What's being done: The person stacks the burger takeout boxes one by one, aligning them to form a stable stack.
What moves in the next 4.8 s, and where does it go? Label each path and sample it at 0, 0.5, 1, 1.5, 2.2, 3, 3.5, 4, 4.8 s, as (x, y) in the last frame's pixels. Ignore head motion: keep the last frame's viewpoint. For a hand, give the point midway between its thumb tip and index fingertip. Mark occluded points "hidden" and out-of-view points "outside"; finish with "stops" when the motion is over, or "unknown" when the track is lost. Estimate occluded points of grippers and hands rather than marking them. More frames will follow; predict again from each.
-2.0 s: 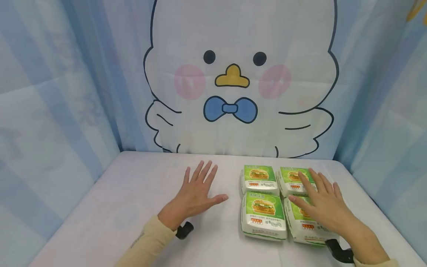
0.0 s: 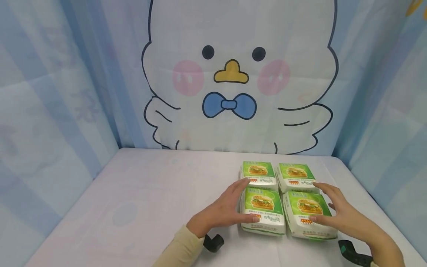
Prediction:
green and white burger box: (263, 211) (263, 211) (260, 211) (251, 207) (231, 201) (222, 205) stops
green and white burger box: (310, 214) (309, 215) (309, 214) (308, 214) (307, 215) (305, 215) (302, 216) (300, 209) (277, 195)
left hand: (256, 196) (256, 203) (252, 204) (244, 201) (224, 197) (215, 199) stops
right hand: (311, 198) (311, 205) (311, 208) (312, 209) (311, 209) (309, 208) (308, 208) (304, 202) (282, 190)

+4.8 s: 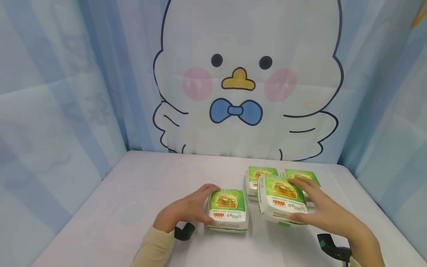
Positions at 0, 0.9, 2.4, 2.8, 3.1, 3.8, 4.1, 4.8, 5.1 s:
green and white burger box: (227, 210) (228, 211) (229, 224) stops
green and white burger box: (282, 199) (270, 198) (238, 198) (232, 200) stops
left hand: (221, 204) (220, 201) (218, 199) (219, 199) (219, 199) (217, 187) (221, 187) (225, 187) (227, 188)
right hand: (287, 194) (275, 193) (241, 195) (237, 196) (237, 195) (256, 185) (270, 180) (290, 179) (293, 182)

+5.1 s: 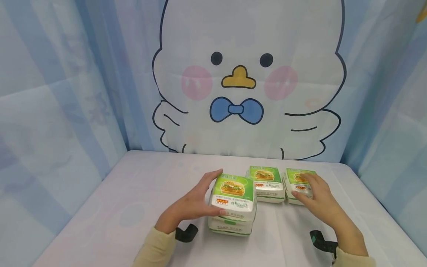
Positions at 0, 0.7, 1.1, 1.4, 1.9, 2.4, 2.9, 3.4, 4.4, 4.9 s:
green and white burger box: (302, 186) (305, 188) (307, 195) (307, 196) (309, 200) (308, 201) (311, 201) (311, 198) (302, 183) (291, 175)
right hand: (295, 182) (295, 193) (299, 190) (302, 191) (306, 195) (309, 197) (313, 196) (314, 193) (304, 180) (291, 174)

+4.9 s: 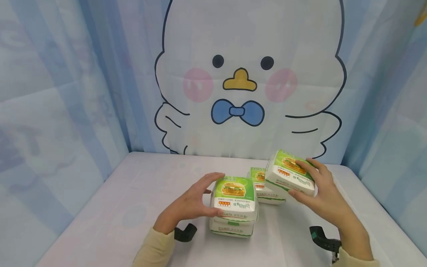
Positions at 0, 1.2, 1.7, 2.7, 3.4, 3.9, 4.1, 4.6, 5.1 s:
green and white burger box: (234, 200) (234, 200) (234, 204) (235, 209) stops
green and white burger box: (291, 176) (264, 179) (249, 182) (237, 182) stops
left hand: (226, 192) (226, 190) (225, 189) (227, 189) (223, 186) (224, 188) (223, 186) (221, 181) (222, 179)
right hand: (292, 175) (269, 180) (255, 184) (248, 185) (248, 186) (248, 184) (249, 184) (269, 171) (274, 174)

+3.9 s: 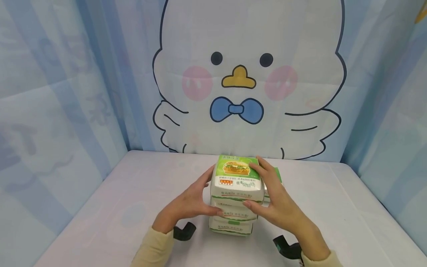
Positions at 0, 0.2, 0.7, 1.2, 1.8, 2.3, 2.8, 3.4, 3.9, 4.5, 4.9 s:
green and white burger box: (275, 180) (275, 180) (275, 180) (275, 180) (269, 184) (272, 190) (275, 193) (276, 194) (278, 194) (282, 186) (285, 181)
left hand: (223, 187) (222, 185) (220, 180) (221, 178) unknown
right hand: (247, 183) (248, 182) (268, 170) (273, 173) (266, 187) (271, 190) (275, 193) (278, 193) (279, 192) (284, 184) (287, 180)

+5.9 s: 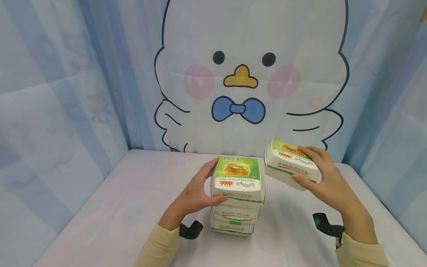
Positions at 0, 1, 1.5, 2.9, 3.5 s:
green and white burger box: (291, 163) (262, 153) (244, 154) (245, 153) (242, 154)
right hand: (295, 162) (270, 151) (251, 154) stops

